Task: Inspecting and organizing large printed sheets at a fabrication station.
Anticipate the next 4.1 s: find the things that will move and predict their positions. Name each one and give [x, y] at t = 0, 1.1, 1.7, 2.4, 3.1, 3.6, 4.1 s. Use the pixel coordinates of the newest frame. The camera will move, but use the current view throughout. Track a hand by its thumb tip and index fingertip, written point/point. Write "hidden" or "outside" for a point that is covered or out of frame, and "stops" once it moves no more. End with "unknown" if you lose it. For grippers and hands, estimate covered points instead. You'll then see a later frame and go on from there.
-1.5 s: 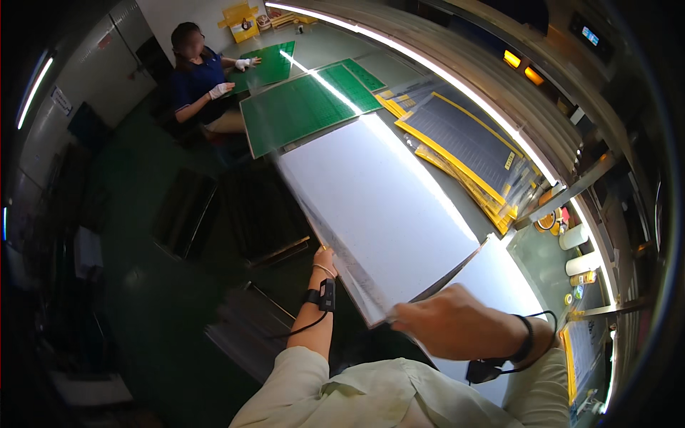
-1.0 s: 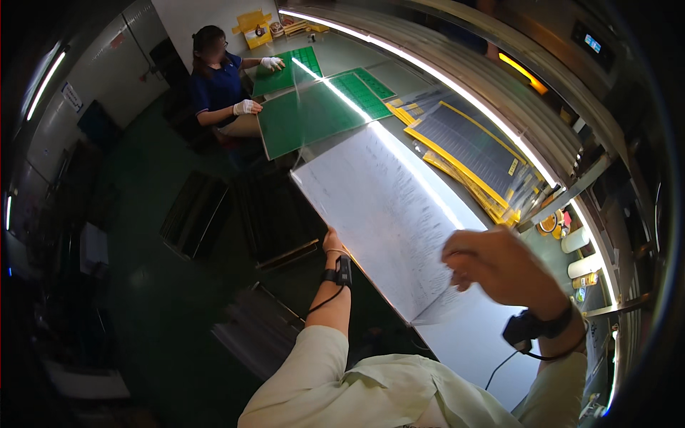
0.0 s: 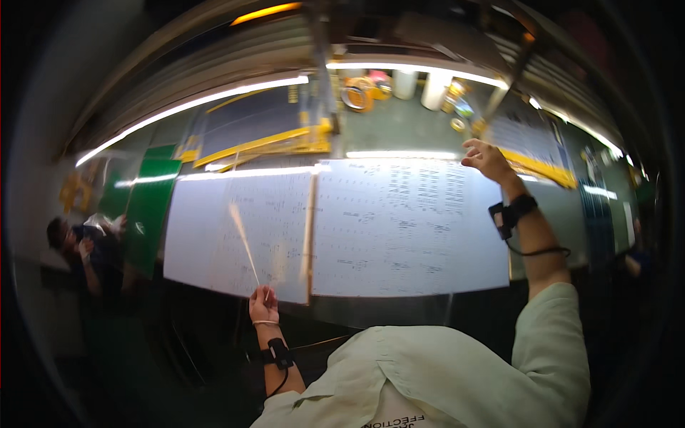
clear film with sparse print: [369, 225] [425, 237] [424, 237] [426, 232] [425, 227] [408, 232] [410, 235]
left hand: [256, 287]/[259, 287] [294, 273]/[293, 276] [292, 244]/[294, 244] [298, 213]/[303, 218] [300, 190]/[300, 188] [314, 189]/[311, 190] [321, 189]/[319, 171]
right hand: [465, 160]/[469, 150] [500, 289]/[501, 290] [498, 288]/[500, 289] [502, 285]/[504, 286] [501, 287]/[504, 289] [510, 295]/[513, 296] [513, 295]/[516, 296]

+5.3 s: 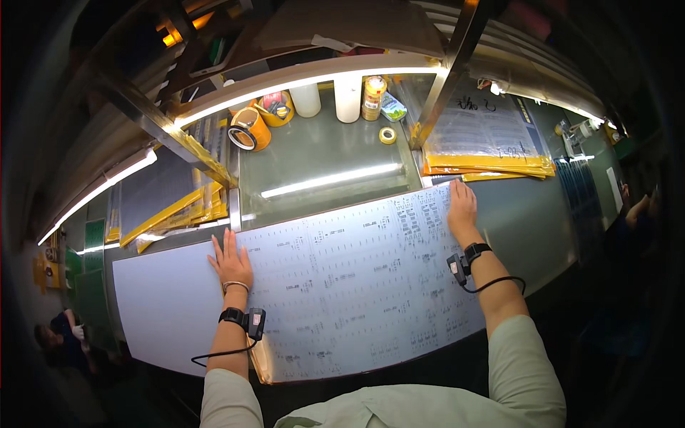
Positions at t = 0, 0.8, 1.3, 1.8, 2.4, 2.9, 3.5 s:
white copper-edged panel: [169, 305] [169, 305] [169, 305] [169, 305] [166, 317] [108, 292] [166, 341]
white copper-edged panel: [359, 285] [357, 286] [342, 297] [363, 238] [343, 301] stops
clear film with sparse print: [359, 285] [356, 290] [340, 302] hidden hidden hidden hidden
left hand: [242, 251]/[231, 234] [264, 362]/[241, 365] [257, 367]/[268, 372] [215, 381]/[231, 376] [194, 359]/[194, 355] [167, 399]/[173, 374] [198, 384]/[197, 359]
right hand: [456, 199]/[454, 182] [436, 351]/[434, 332] [426, 340]/[410, 333] [484, 139]/[476, 122] [279, 262]/[284, 266] [141, 335]/[135, 320] [239, 384]/[228, 373]

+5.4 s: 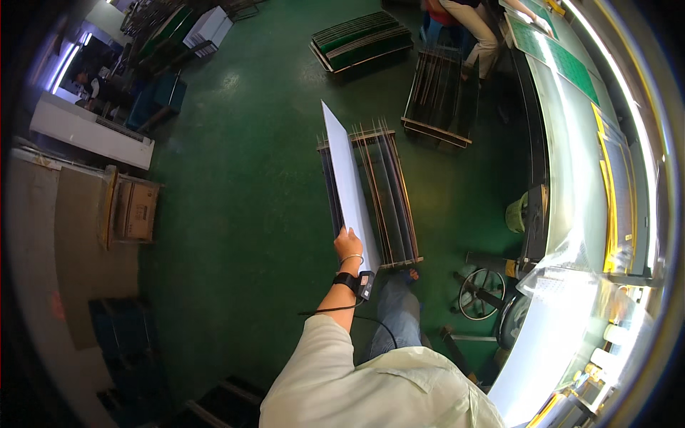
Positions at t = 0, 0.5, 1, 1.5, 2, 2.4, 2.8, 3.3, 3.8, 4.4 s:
white copper-edged panel: [546, 342] [546, 342] [546, 342] [546, 342] [546, 342] [546, 342] [546, 342] [546, 342] [531, 367] [532, 373]
clear film with dense print: hidden hidden [580, 304] [534, 340] [529, 357] [531, 374] [531, 377] [524, 363] [518, 360] [521, 366]
left hand: [351, 228]/[348, 228] [356, 216]/[349, 209] [508, 195]/[513, 242] [522, 234]/[521, 230] [573, 238]/[569, 237] [604, 271]/[603, 271] [605, 273]/[603, 273] [580, 272]/[579, 270] [575, 276]/[585, 276] [576, 274]/[580, 276]

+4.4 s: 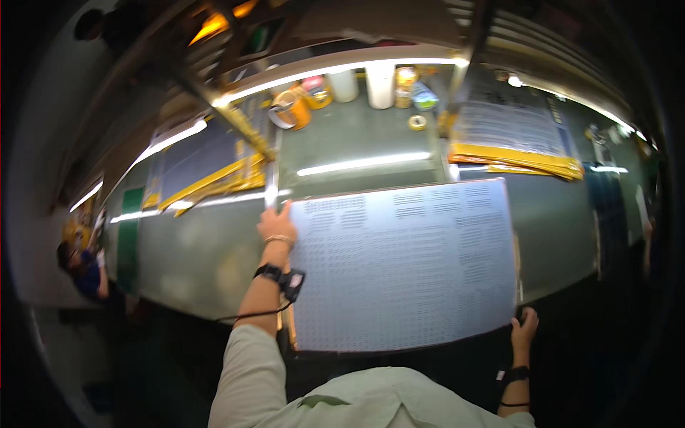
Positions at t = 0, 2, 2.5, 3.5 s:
white copper-edged panel: [405, 267] [396, 265] [396, 269] [344, 287]
clear film with dense print: [405, 267] [396, 264] [396, 269] [342, 289]
left hand: [285, 220]/[288, 204] [306, 333]/[311, 338] [301, 330]/[307, 335] [314, 334]/[318, 338]
right hand: [518, 320]/[524, 312] [516, 308]/[513, 312] [514, 298]/[513, 302] [312, 314]/[294, 301]

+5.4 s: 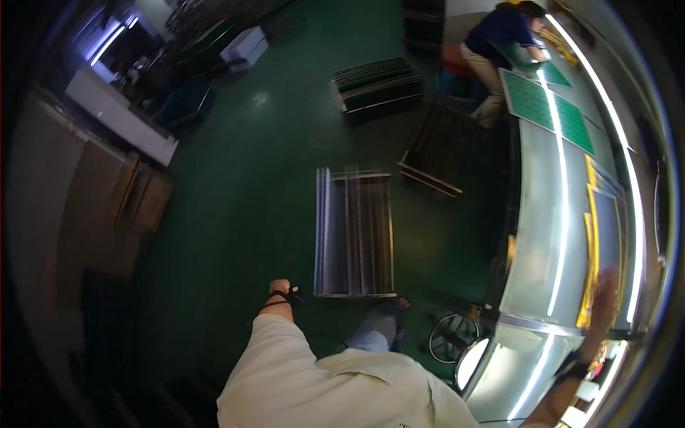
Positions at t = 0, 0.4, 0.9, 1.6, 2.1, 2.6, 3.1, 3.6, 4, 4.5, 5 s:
white copper-edged panel: hidden [334, 221] [337, 218] [331, 181] [561, 385] [507, 395] [548, 363] stops
white copper-edged panel with printed film: [657, 220] [657, 220] [657, 220] [657, 220] [657, 220] [657, 220] [657, 220] [651, 232] [589, 240] [554, 220] [543, 213]
left hand: [285, 282]/[283, 282] [335, 241]/[331, 243] [331, 229]/[328, 231] [247, 212]/[249, 215] [464, 338]/[468, 342] [460, 384]/[449, 384] [465, 354]/[456, 356] [514, 204]/[515, 222] [548, 218]/[553, 225] [519, 223]/[523, 223] [504, 230]/[508, 231]
right hand: [592, 289]/[596, 276] [425, 359]/[422, 357] [413, 348]/[413, 347] [421, 250]/[413, 240] unknown

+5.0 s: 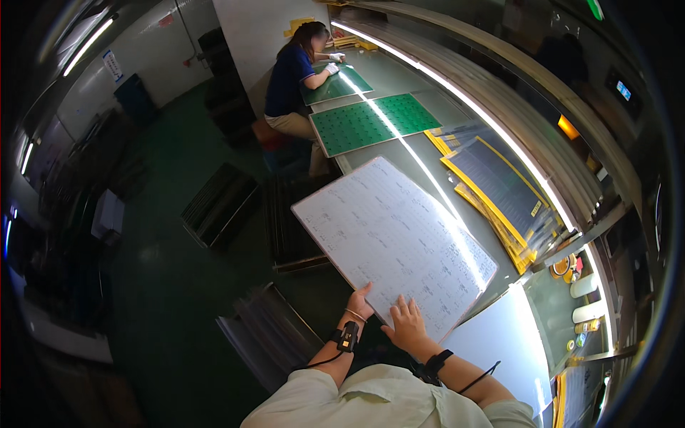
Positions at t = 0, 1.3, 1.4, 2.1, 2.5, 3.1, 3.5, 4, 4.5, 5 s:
white copper-edged panel with printed film: [394, 244] [411, 236] [409, 236] [407, 239] [406, 249] [422, 243] stops
clear film with dense print: hidden [411, 236] [410, 236] [493, 148] [516, 259] [485, 361] [487, 375] [500, 389] stops
left hand: [372, 282]/[378, 276] [361, 263]/[397, 259] [360, 263]/[397, 259] [379, 265]/[371, 272] [378, 244]/[366, 241] [418, 288]/[417, 286] [458, 271]/[454, 273] [513, 276]/[511, 277] [505, 275]/[503, 275] [498, 275]/[496, 276]
right hand: [384, 331]/[393, 308] [397, 306]/[409, 293] [398, 305]/[409, 293] [571, 172]/[567, 161] [575, 365]/[570, 348] outside outside outside stops

